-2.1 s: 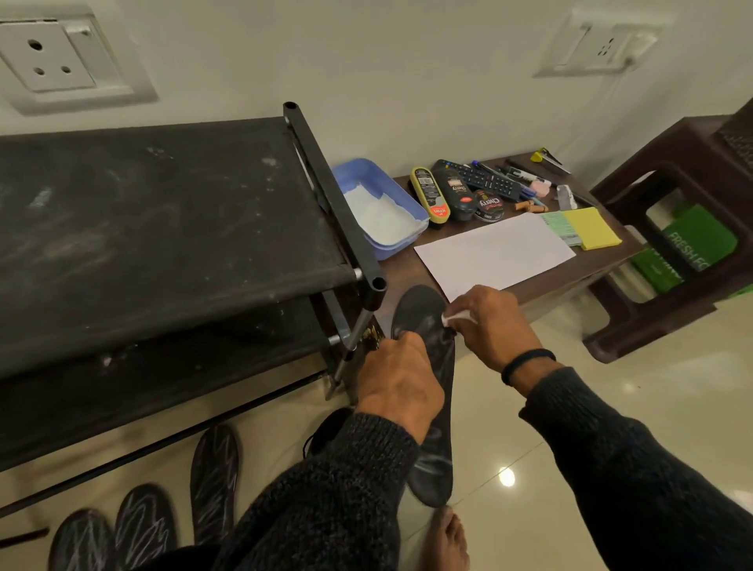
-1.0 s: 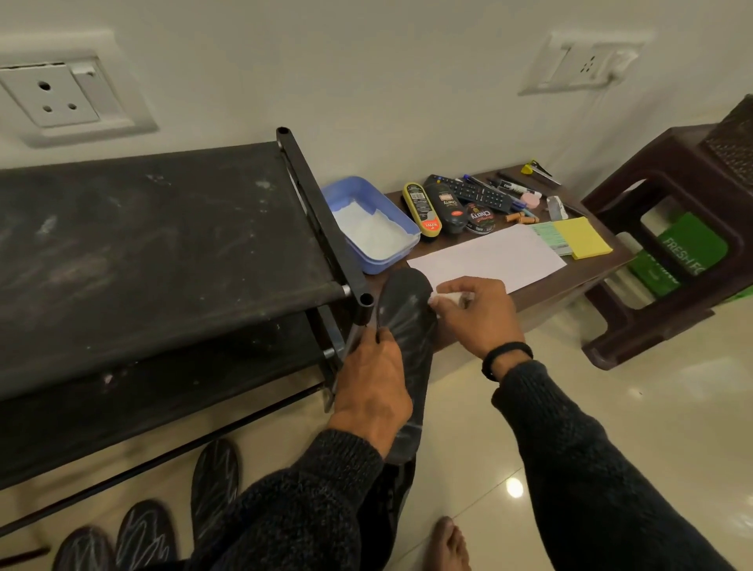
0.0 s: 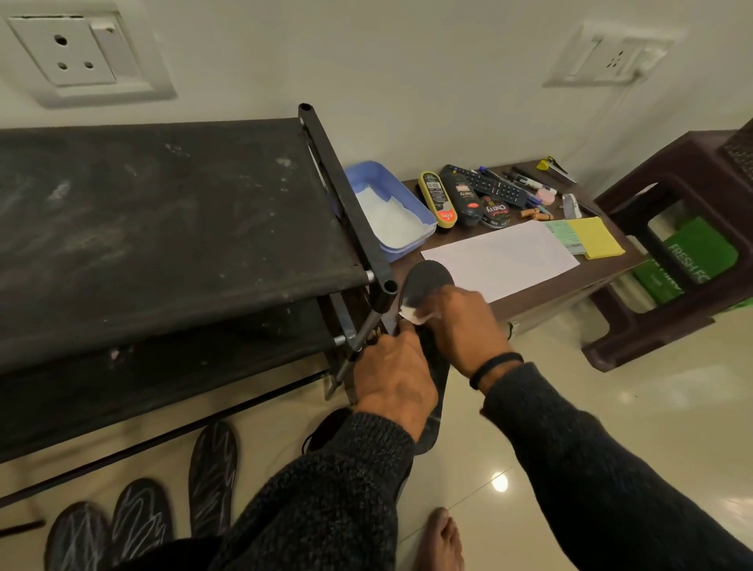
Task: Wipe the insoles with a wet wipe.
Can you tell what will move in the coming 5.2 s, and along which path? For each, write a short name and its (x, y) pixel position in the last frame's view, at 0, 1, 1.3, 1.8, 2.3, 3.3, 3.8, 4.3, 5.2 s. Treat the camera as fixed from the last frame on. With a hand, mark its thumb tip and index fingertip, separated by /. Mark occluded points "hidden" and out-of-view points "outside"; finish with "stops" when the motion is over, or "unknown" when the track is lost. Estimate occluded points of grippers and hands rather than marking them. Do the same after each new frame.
black insole: (433, 359) (434, 361) (434, 357) (438, 360) (437, 356) (435, 350) (436, 348) (435, 348) (428, 342)
crumpled white wet wipe: (413, 314) (407, 301) (407, 315) (399, 310) (399, 309) (447, 321) (444, 302) (437, 323) (412, 281)
left hand: (420, 375)/(407, 320) (429, 376)/(414, 326) (425, 372)/(411, 335) (429, 372)/(411, 335) (427, 371)/(411, 334) (430, 374)/(409, 322) (434, 372)/(412, 324) (429, 368)/(409, 307) (429, 364)/(410, 303)
right hand: (430, 316)/(419, 310) (411, 292)/(406, 289) (415, 321)/(412, 318) (411, 305)/(412, 300) (409, 307)/(416, 302) (454, 322)/(467, 320) (452, 299)/(458, 297) (451, 320)/(456, 321) (425, 280)/(426, 278)

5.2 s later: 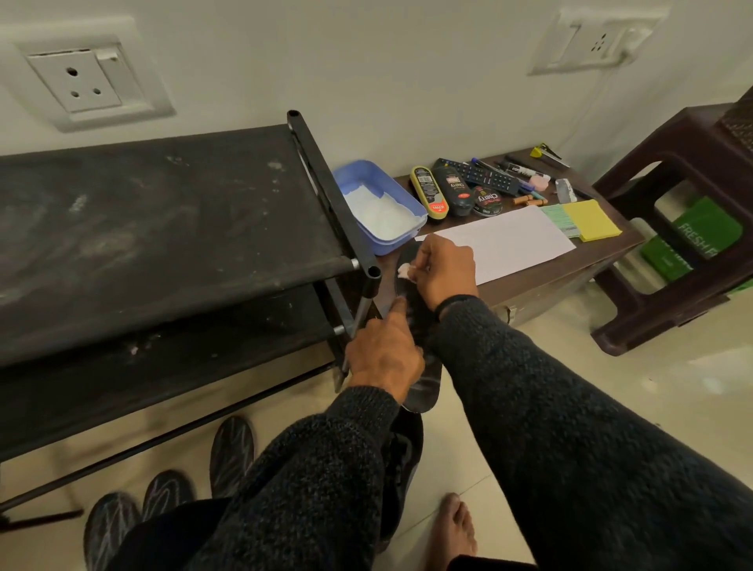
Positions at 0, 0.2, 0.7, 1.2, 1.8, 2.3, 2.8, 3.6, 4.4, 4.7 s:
black insole: (420, 326) (418, 331) (418, 328) (416, 327) (424, 326) (423, 323) (427, 325) (425, 333) (437, 323) (439, 335)
crumpled white wet wipe: (405, 271) (399, 297) (395, 281) (405, 267) (417, 251) (435, 323) (425, 250) (415, 315) (471, 308) (459, 310)
left hand: (421, 346)/(402, 291) (421, 348)/(391, 296) (420, 349)/(383, 273) (418, 349)/(388, 267) (426, 348)/(399, 285) (422, 346)/(398, 288) (423, 347)/(400, 287) (425, 347)/(409, 301) (425, 335)/(428, 334) (443, 358)/(428, 349)
right hand: (418, 269)/(417, 267) (417, 299)/(415, 296) (403, 282)/(409, 279) (426, 325)/(420, 324) (431, 250)/(430, 246) (446, 324)/(451, 321) (433, 241)/(430, 239) (431, 313)/(437, 308) (471, 313)/(475, 290) (463, 316)/(462, 297)

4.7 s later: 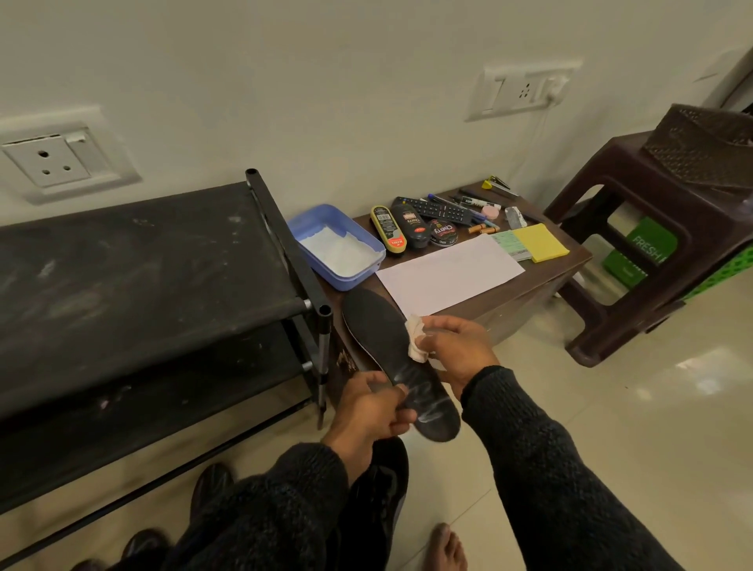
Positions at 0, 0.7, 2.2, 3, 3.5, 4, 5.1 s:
black insole: (400, 363) (437, 376) (397, 376) (395, 382) (387, 382) (387, 388) (378, 368)
crumpled white wet wipe: (416, 338) (445, 350) (399, 323) (381, 330) (363, 326) (363, 353) (370, 281)
left hand: (405, 385)/(392, 377) (388, 390)/(410, 314) (375, 367)/(360, 355) (368, 379)/(365, 379) (367, 378)/(364, 380) (358, 373)/(349, 364) (364, 372)/(354, 339)
right hand: (420, 343)/(418, 325) (449, 352)/(435, 342) (394, 337)/(398, 309) (382, 331)/(383, 320) (369, 328)/(367, 316) (367, 358)/(365, 350) (371, 285)/(377, 283)

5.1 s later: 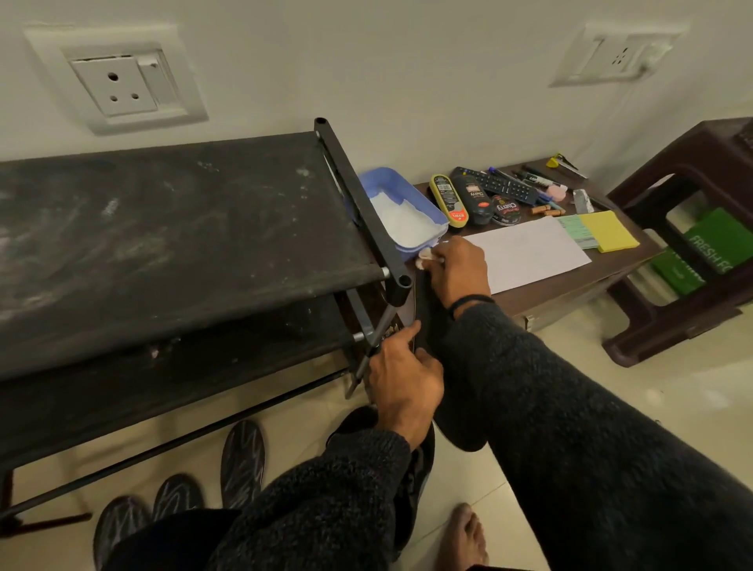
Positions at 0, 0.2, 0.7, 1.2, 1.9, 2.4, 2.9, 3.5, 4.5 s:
black insole: (438, 347) (449, 357) (450, 360) (451, 358) (452, 355) (449, 355) (450, 356) (445, 350) (444, 347)
crumpled white wet wipe: (428, 254) (432, 279) (440, 319) (449, 319) (438, 285) (435, 265) (428, 309) (430, 263) (431, 259)
right hand: (430, 258)/(434, 257) (438, 283)/(439, 277) (442, 320)/(445, 321) (453, 326)/(446, 316) (450, 293)/(444, 279) (446, 268)/(438, 256) (441, 316)/(425, 306) (441, 268)/(432, 256) (441, 259)/(438, 244)

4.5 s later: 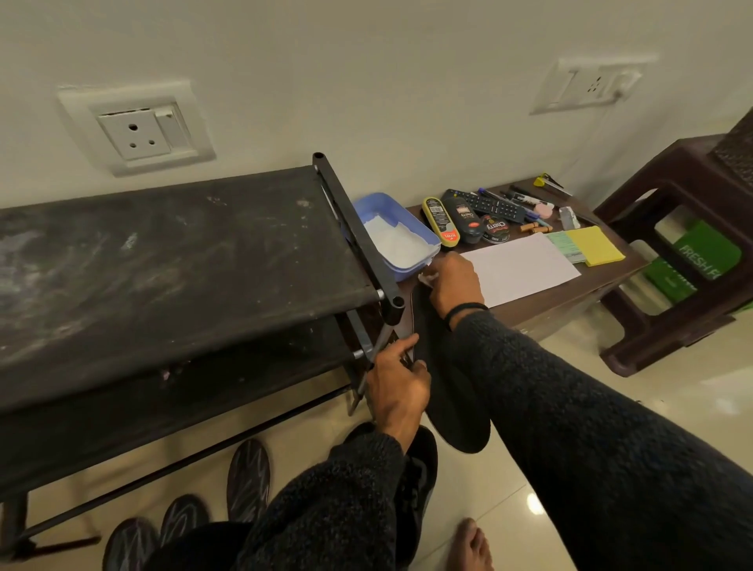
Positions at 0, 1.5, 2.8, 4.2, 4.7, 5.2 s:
black insole: (440, 363) (448, 361) (440, 369) (436, 354) (449, 414) (351, 568)
crumpled white wet wipe: (426, 278) (451, 321) (421, 342) (463, 402) (508, 468) outside
left hand: (423, 359)/(414, 327) (422, 355)/(415, 345) (425, 378)/(419, 373) (412, 392)/(413, 384) (420, 443)/(428, 437) outside
right hand: (435, 279)/(431, 264) (463, 328)/(449, 319) (432, 348)/(417, 342) (470, 411)/(459, 403) (517, 486)/(502, 450) outside

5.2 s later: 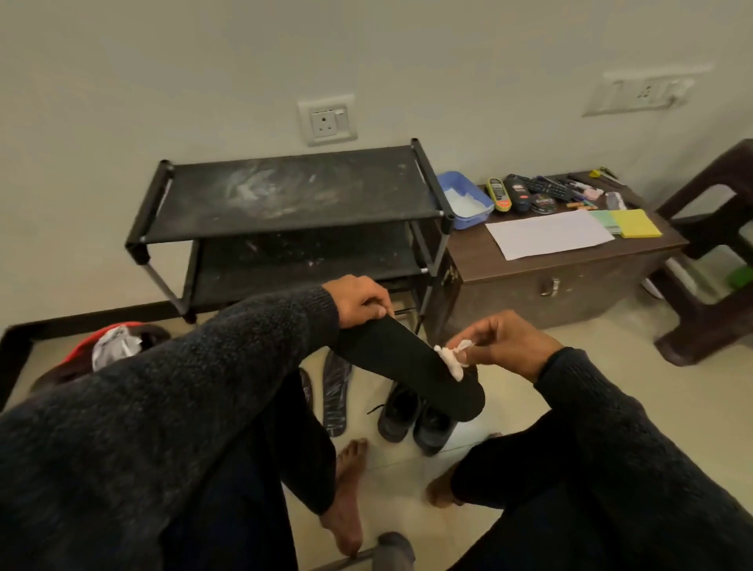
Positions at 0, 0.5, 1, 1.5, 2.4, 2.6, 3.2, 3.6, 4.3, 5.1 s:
black insole: (406, 363) (363, 374) (378, 355) (371, 383) (370, 377) (370, 395) stops
crumpled white wet wipe: (453, 358) (394, 387) (392, 377) (397, 370) (414, 335) (422, 311) (429, 312) (431, 319) (432, 311) (466, 287)
black insole with white scribbles: (337, 392) (337, 392) (337, 392) (337, 392) (337, 392) (337, 392) (337, 392) (333, 389) (346, 390) (408, 358)
left hand: (381, 311)/(389, 314) (340, 319)/(348, 326) (334, 309)/(322, 297) (362, 380)/(363, 379) (387, 354)/(381, 365) (415, 320)/(414, 333) (397, 314)/(401, 327) (354, 387)/(352, 392) (352, 383)/(345, 395) (392, 339)/(386, 329)
right hand: (461, 357)/(450, 349) (403, 391)/(391, 378) (395, 378)/(390, 369) (401, 369)/(396, 361) (419, 335)/(420, 331) (427, 310)/(431, 311) (417, 314)/(429, 309) (425, 319)/(431, 315) (428, 312)/(432, 308) (460, 279)/(471, 276)

